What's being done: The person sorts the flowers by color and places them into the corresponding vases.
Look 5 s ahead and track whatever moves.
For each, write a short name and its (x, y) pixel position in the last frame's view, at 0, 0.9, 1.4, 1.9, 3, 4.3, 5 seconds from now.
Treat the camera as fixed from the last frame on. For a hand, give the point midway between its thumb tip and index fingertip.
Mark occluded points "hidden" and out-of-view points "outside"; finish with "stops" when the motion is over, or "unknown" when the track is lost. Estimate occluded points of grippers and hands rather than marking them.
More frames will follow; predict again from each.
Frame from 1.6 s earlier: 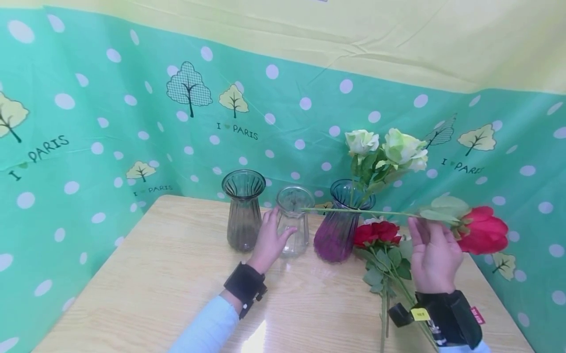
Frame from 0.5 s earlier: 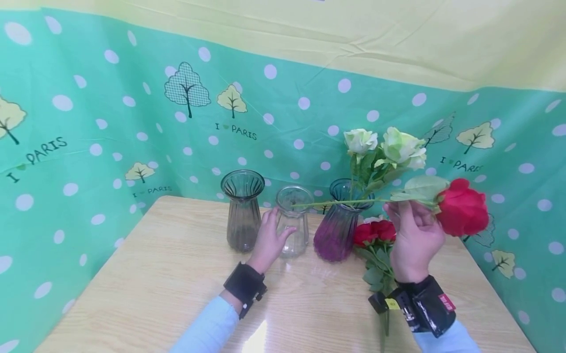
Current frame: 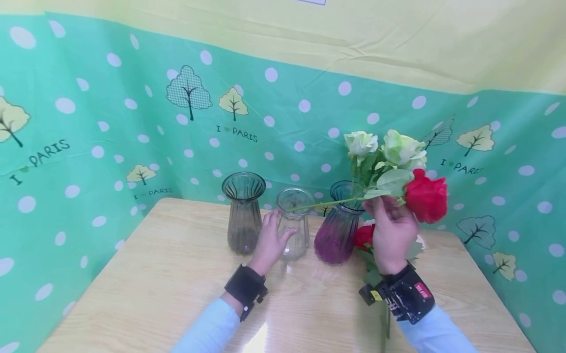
red rose: (426, 197) (379, 176) (352, 161) (330, 153) (309, 142) stops
right hand: (373, 196) (341, 190) (322, 182) (311, 181) (295, 180) (301, 184) (357, 199)

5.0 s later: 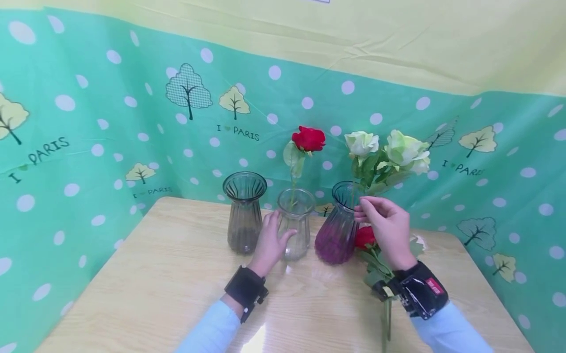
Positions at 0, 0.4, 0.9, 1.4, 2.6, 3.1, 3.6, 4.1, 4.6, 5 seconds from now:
red rose: (388, 234) (388, 234) (388, 234) (389, 234) (392, 210) (425, 199) (463, 204) (493, 217) (505, 226) (501, 225)
right hand: (359, 200) (395, 222) (404, 257) (390, 268) (398, 247) (412, 234) (420, 228) (429, 220) (433, 217) (425, 214)

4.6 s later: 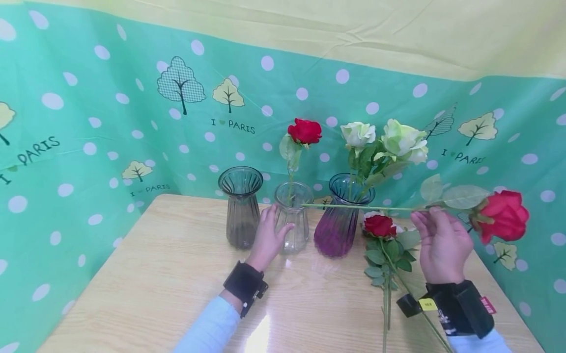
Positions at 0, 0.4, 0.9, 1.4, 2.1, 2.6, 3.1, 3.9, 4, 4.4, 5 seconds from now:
red rose: (503, 216) (499, 215) (483, 203) (453, 192) (399, 159) (350, 149) (318, 143) (311, 135) (307, 133) stops
right hand: (431, 208) (423, 205) (408, 199) (385, 193) (347, 180) (319, 177) (301, 176) (297, 167) (296, 166) (297, 164) (298, 183)

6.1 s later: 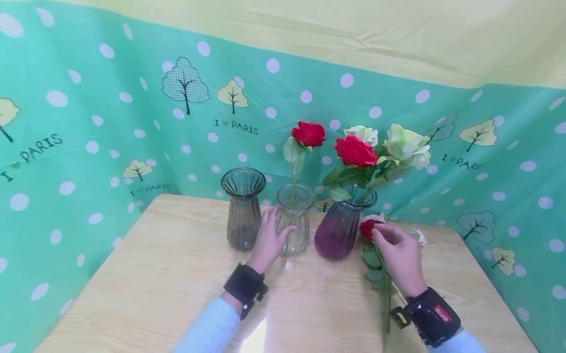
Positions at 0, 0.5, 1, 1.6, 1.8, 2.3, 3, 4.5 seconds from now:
red rose: (369, 229) (369, 229) (369, 229) (381, 229) (404, 216) (454, 205) (517, 227) (480, 209)
right hand: (373, 229) (392, 248) (393, 267) (386, 270) (392, 259) (402, 233) (426, 211) (385, 197)

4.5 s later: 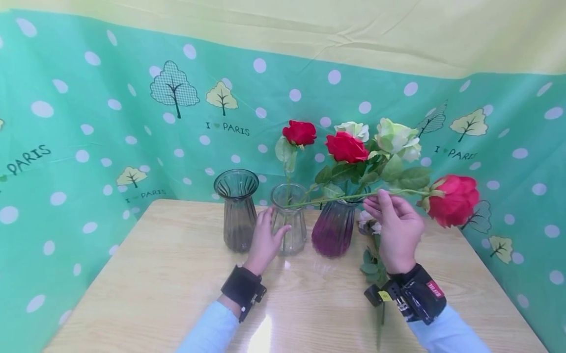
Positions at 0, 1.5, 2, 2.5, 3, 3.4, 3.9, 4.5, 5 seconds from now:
red rose: (454, 200) (375, 170) (363, 170) (342, 163) (338, 156) (335, 152) (339, 158) (354, 179) (356, 179)
right hand: (377, 192) (318, 189) (308, 189) (298, 189) (297, 184) (296, 181) (300, 185) (307, 197) (331, 215)

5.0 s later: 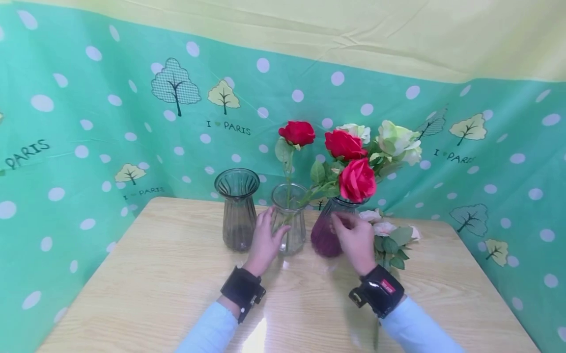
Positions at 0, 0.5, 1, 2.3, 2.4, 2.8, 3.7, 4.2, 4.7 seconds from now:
pale pink rose: (415, 233) (415, 233) (415, 233) (414, 232) (415, 232) (413, 232) (438, 221) (433, 226) (432, 226)
left hand: (278, 216) (276, 218) (262, 223) (226, 217) stops
right hand: (332, 215) (392, 241) (392, 263) (395, 260) (395, 260) (396, 259) (395, 245) (371, 234) (345, 213)

